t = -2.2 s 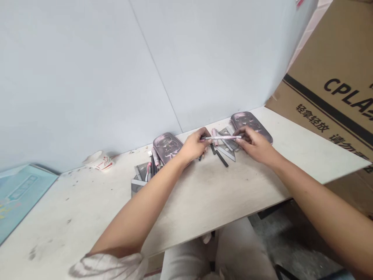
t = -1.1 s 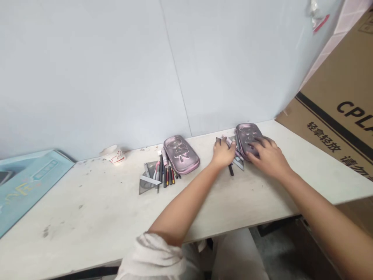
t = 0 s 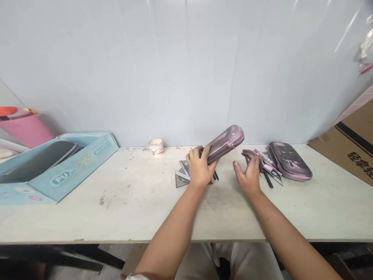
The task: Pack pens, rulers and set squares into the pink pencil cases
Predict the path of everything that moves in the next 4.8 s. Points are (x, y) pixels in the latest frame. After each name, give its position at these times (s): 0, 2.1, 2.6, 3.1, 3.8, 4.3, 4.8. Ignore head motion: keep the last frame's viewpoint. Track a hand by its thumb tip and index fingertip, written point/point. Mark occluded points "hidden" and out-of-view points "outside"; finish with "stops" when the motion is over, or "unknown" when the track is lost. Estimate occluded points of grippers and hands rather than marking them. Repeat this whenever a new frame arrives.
pink embossed pencil case: (220, 145) (223, 155) (218, 143) (213, 141) (220, 149) (226, 155) (244, 164)
left hand: (217, 158)/(211, 145) (216, 162)/(218, 149) (216, 152)/(209, 142) (212, 150)/(209, 151) (215, 152)/(213, 151) (218, 155)/(218, 154) (231, 164)/(225, 154)

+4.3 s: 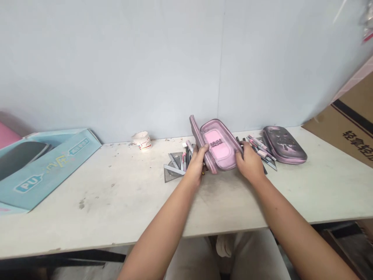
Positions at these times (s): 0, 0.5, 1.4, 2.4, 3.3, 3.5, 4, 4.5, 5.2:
pink embossed pencil case: (214, 145) (235, 153) (248, 154) stops
thick pale pink highlighter: hidden (191, 150) (191, 150) (181, 162) (191, 164) (193, 163) (183, 170) (178, 163) (180, 157)
black pen: hidden hidden (194, 169) (194, 169) (194, 169) (194, 169) (194, 169) (197, 145) (191, 155)
left hand: (206, 146)/(208, 145) (220, 155)/(215, 144) (176, 156)/(179, 152) (177, 154)/(179, 146) (190, 152)/(192, 168) (191, 153)/(197, 166) (180, 152)/(186, 158) (181, 154)/(185, 155) (181, 160)/(184, 154)
right hand: (239, 151)/(238, 142) (261, 160)/(258, 158) (202, 152)/(203, 149) (179, 177)/(183, 170) (190, 153)/(187, 150) (196, 147)/(193, 144) (195, 165)/(199, 163) (200, 154)/(201, 152) (201, 153)/(198, 154)

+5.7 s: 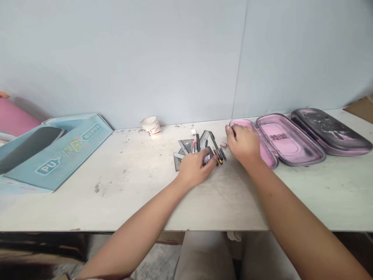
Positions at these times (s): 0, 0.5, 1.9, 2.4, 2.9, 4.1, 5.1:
thick pale pink highlighter: (207, 158) (192, 145) (226, 136) (223, 138) hidden (201, 141) (225, 125)
left hand: (214, 157)/(210, 162) (197, 143)/(200, 144) (228, 141)/(224, 140) (227, 141)/(221, 134) unknown
right hand: (228, 127)/(229, 135) (221, 142)/(220, 139) (231, 129)/(234, 129) (228, 133)/(233, 136) (232, 132)/(221, 133) (216, 143)/(211, 152) (237, 135)/(237, 138)

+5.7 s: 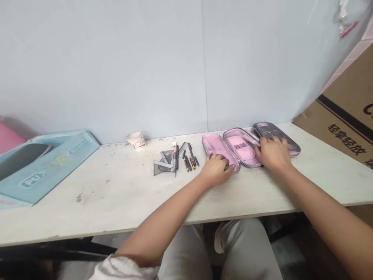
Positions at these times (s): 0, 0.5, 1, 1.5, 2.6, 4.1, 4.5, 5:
thick pale pink highlighter: (251, 138) (247, 147) stops
black pen: (192, 155) (192, 155) (184, 157) (217, 149) (251, 146) (251, 143) stops
slim pale pink pen: (174, 159) (174, 159) (174, 159) (174, 159) hidden (190, 153) (183, 154) (181, 148)
left hand: (235, 167)/(229, 171) (184, 158)/(189, 151) (181, 157)/(183, 155) (211, 144)/(213, 143) (196, 150)/(195, 147) (193, 153)/(194, 156) (183, 145)/(183, 146) (175, 148)/(173, 148)
right hand: (256, 146)/(261, 145) (201, 168)/(202, 160) (188, 172)/(190, 164) (225, 157)/(225, 156) (252, 153)/(254, 151) (194, 143)/(194, 136) (206, 142)/(207, 141) (192, 151)/(194, 149)

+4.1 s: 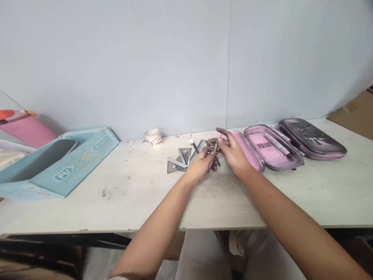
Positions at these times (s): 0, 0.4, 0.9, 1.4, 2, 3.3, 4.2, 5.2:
slim pale pink pen: (214, 149) (206, 151) (202, 144) (204, 148) (198, 152) (208, 153) (204, 162) (214, 140)
thin black pen: (195, 148) (195, 148) (195, 148) (195, 148) (195, 148) (195, 148) (181, 142) (200, 145)
left hand: (217, 150)/(217, 153) (206, 141)/(205, 142) (197, 143)/(193, 144) (200, 147)/(196, 147) (197, 147)/(192, 147) (213, 157)/(214, 151) (187, 146)/(183, 142) (197, 152)/(201, 145)
right hand: (218, 139)/(217, 131) (231, 137)/(232, 137) (216, 147)/(216, 146) (218, 145)/(220, 148) (214, 156)/(217, 156) (214, 149)/(212, 141) (210, 159)/(209, 153) (228, 139)/(223, 137)

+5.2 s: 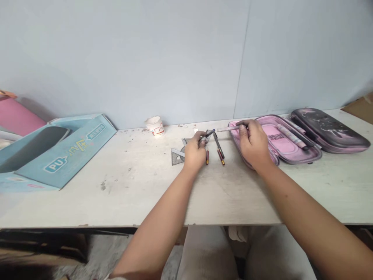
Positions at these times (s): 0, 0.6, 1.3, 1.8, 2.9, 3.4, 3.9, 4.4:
slim pale pink pen: (227, 129) (220, 141) (222, 139) (220, 138) (220, 138) (225, 140) (222, 134) (208, 138)
thin black pen: (206, 135) (206, 143) hidden hidden hidden hidden hidden hidden
left hand: (203, 143)/(207, 135) (209, 147)/(211, 137) (209, 143)/(212, 145) (208, 142)/(210, 142) (209, 142)/(211, 141) (214, 144)/(215, 143) (212, 139)/(209, 130) (211, 137)/(210, 143)
right hand: (242, 129)/(235, 127) (231, 135)/(228, 139) (234, 131)/(237, 142) (229, 135)/(228, 137) (230, 134)/(230, 138) (236, 128)/(240, 144) (235, 127)/(238, 136) (227, 139)/(231, 134)

